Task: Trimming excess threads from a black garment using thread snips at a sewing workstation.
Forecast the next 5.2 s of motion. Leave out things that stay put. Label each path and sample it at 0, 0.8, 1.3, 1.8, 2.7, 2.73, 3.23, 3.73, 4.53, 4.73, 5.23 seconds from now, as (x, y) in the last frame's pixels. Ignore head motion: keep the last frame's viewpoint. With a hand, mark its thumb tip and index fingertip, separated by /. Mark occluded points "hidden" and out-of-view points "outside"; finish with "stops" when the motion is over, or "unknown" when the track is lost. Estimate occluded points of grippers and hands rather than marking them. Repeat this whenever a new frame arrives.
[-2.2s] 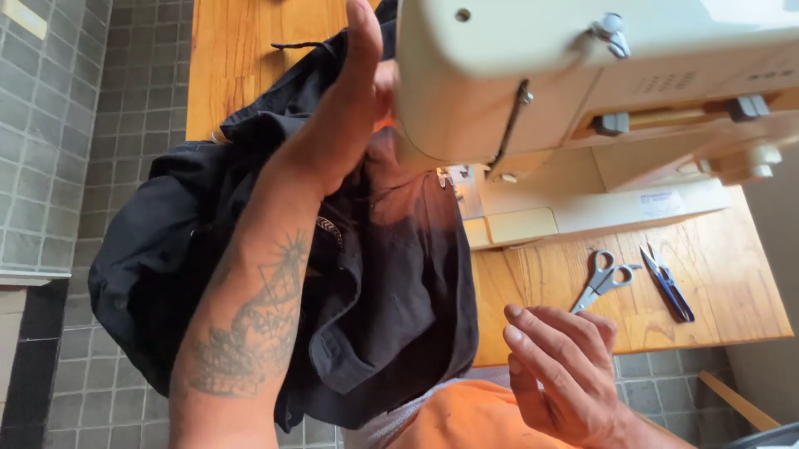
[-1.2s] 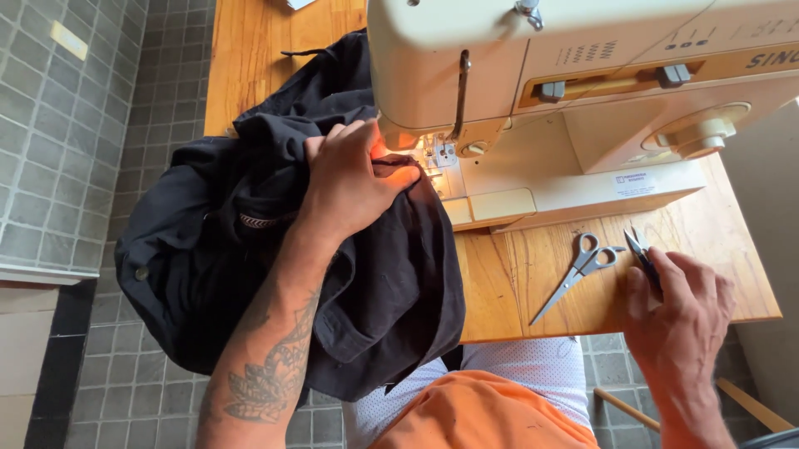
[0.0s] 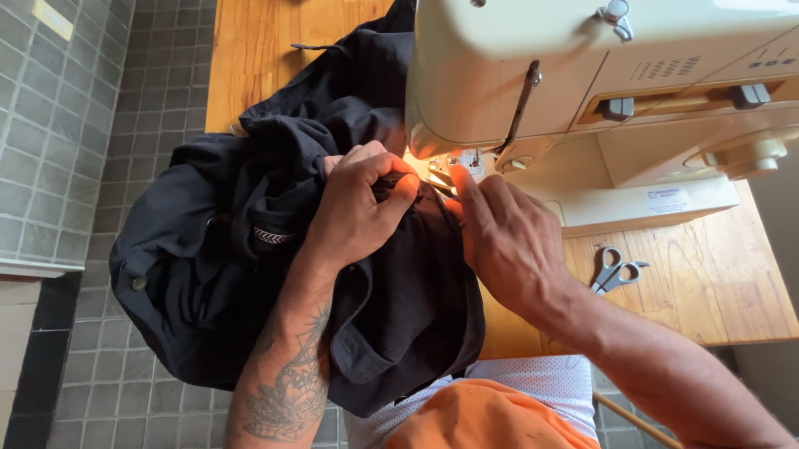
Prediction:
black garment: (281, 256) (274, 258) (267, 257) (267, 255) (279, 268) (277, 273) (293, 332) (293, 332) (341, 367) (337, 406) (362, 307)
blue thread snips: (446, 187) (464, 208) (428, 205) (423, 198) (547, 306) stops
left hand: (413, 181)/(409, 187) (408, 189)/(400, 199) (402, 190)/(396, 201) (407, 197)/(399, 200) (402, 248)/(386, 254) (406, 252)/(390, 256) (600, 162)/(575, 123) (592, 124)/(614, 85) (342, 69)/(329, 86) (365, 77)/(339, 95) (357, 44)/(358, 69)
right hand: (463, 201)/(456, 170) (463, 223)/(473, 190) (429, 220)/(440, 188) (428, 214)/(430, 188) (622, 125)/(640, 135) (626, 123)/(642, 139) (644, 59)/(645, 74) unknown

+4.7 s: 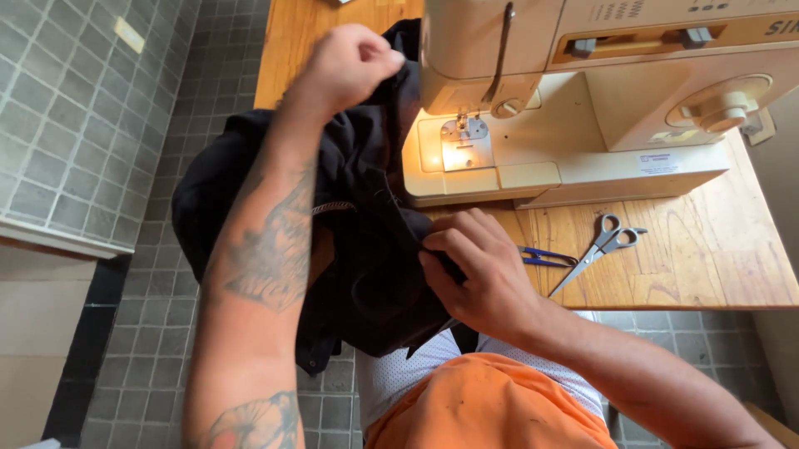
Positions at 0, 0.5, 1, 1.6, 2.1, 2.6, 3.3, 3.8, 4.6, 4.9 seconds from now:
black garment: (343, 231) (373, 225) (341, 202) (363, 254) (383, 263) (388, 249) (429, 273) (481, 269) (482, 283) (560, 343)
left hand: (391, 58)/(368, 72) (387, 35)/(386, 55) (181, 62)/(194, 39) (384, 344)/(384, 322) (436, 421)/(438, 414) (458, 420)/(455, 417) (508, 243)/(509, 246) (473, 193)/(467, 207) (393, 182)/(406, 178) (400, 251)/(409, 247)
right hand: (425, 252)/(431, 250) (420, 276)/(427, 270) (432, 307)/(434, 281) (450, 279)/(467, 236) (513, 309)/(518, 237) (530, 313)/(530, 292) (567, 360)/(555, 282) (601, 332)/(601, 311) (688, 308)/(688, 293) (791, 326)/(764, 295)

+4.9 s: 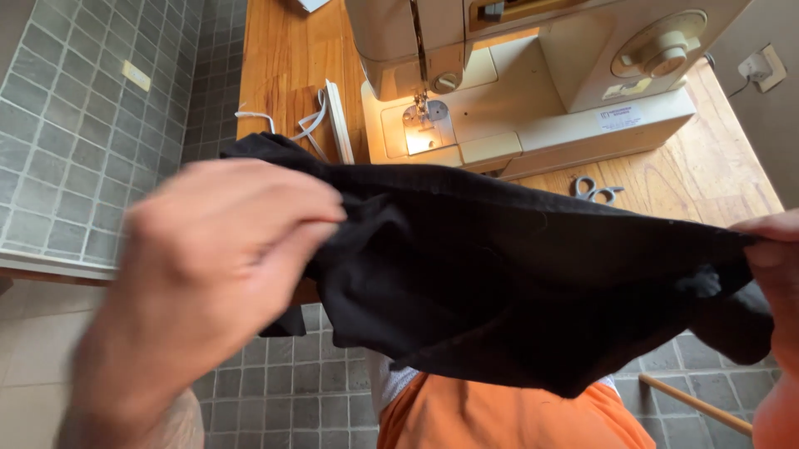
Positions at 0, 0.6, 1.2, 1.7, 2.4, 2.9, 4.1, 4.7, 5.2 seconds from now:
black garment: (462, 268) (439, 268) (421, 300) (401, 298) (389, 300) (384, 296) (336, 269) (375, 298) (365, 281)
left hand: (332, 214)/(337, 208) (345, 168)/(351, 163) (388, 245)/(386, 233) (436, 240)/(433, 245) (402, 239)/(402, 256) (411, 226)/(402, 248) (435, 223)/(430, 250) (451, 245)/(449, 229) (447, 203)/(444, 197)
right hand: (773, 252)/(746, 226) (720, 251)/(716, 244) (697, 262)/(691, 256) (486, 275)/(503, 246) (505, 288)/(504, 294) (561, 243)/(546, 239) (456, 209)/(458, 208) (531, 244)/(525, 201) (530, 231)/(509, 207)

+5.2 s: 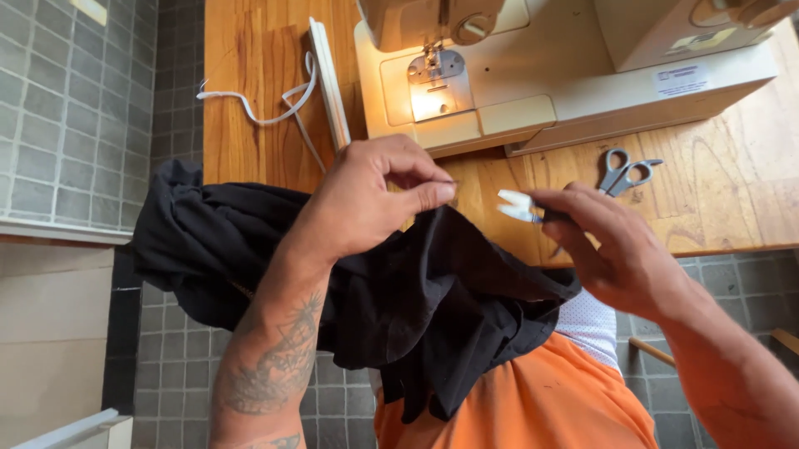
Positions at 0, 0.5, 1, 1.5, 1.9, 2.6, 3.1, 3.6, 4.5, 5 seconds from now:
black garment: (356, 287) (343, 294) (343, 294) (338, 277) (370, 300) (340, 266) (334, 264) (333, 264) (337, 266) (339, 269)
blue thread snips: (534, 210) (471, 205) (490, 189) (529, 269) (548, 252) (532, 239) (570, 225) (526, 211) (539, 229) (598, 191)
left hand: (455, 193)/(452, 186) (463, 191)/(461, 179) (446, 167)/(441, 161) (475, 251)/(459, 216) (461, 246)/(446, 238) (468, 245)/(423, 247) (458, 228)/(424, 217) (454, 230)/(414, 220) (453, 225)/(415, 214) (448, 224)/(410, 212)
right hand: (551, 226)/(527, 195) (473, 220)/(473, 200) (498, 204)/(495, 181) (503, 285)/(525, 258) (519, 266)/(534, 291) (475, 258)/(482, 240) (548, 225)/(538, 215) (475, 218)/(481, 213) (485, 241)/(495, 221) (557, 185)/(544, 181)

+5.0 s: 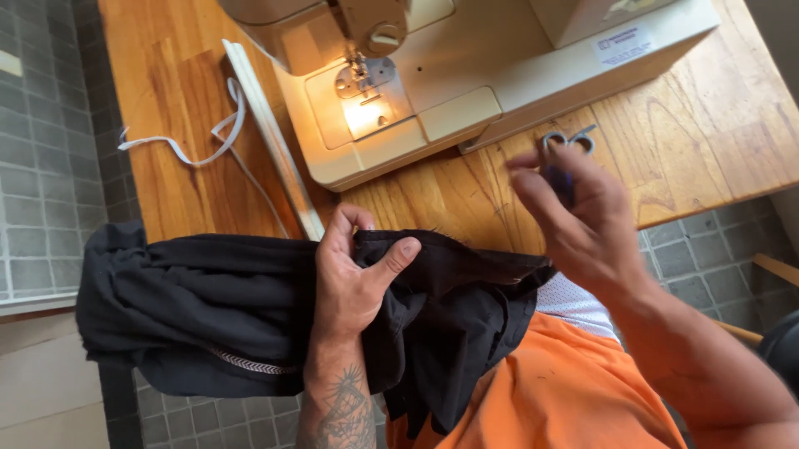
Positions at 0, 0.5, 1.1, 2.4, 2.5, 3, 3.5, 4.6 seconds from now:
black garment: (306, 312) (301, 311) (299, 311) (288, 314) stops
blue thread snips: (558, 181) (491, 261) (484, 259) (477, 243) (474, 248) (462, 244) (461, 241) (460, 232)
left hand: (412, 240)/(370, 234) (409, 251)/(366, 244) (409, 250)/(367, 244) (408, 255)/(388, 230) (407, 254)/(385, 226) stops
right hand: (515, 181)/(502, 176) (500, 278)/(502, 264) (488, 274)/(496, 268) (473, 256)/(457, 236) (472, 259)/(454, 242) (466, 253)/(452, 244) (466, 252)/(456, 243) (461, 245)/(456, 231)

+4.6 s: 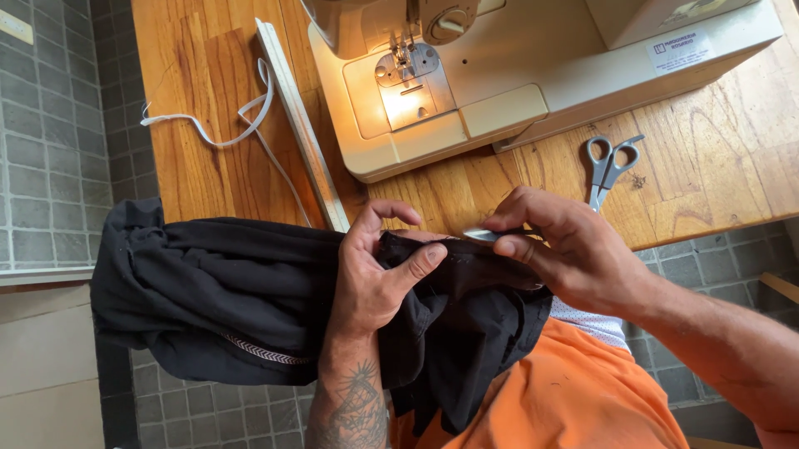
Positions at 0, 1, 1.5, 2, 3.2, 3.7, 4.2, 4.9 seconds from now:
black garment: (318, 306) (316, 304) (318, 307) (325, 306) (430, 366) (413, 318) (414, 314) (388, 313)
blue thread snips: (497, 233) (482, 235) (478, 236) (602, 232) (687, 327) (688, 224) (691, 181) (700, 191)
left hand: (442, 249)/(415, 225) (442, 249)/(415, 224) (445, 251)/(417, 224) (435, 252)/(439, 218) (451, 351)/(444, 333) (399, 234)/(403, 234) (381, 205)/(382, 221) (582, 227)/(571, 194)
right hand: (499, 247)/(492, 233) (486, 246)/(482, 234) (484, 248)/(473, 233) (601, 253)/(590, 220) (641, 343)/(615, 334) (610, 200)/(625, 198) (614, 175)/(645, 211) (627, 185)/(652, 226)

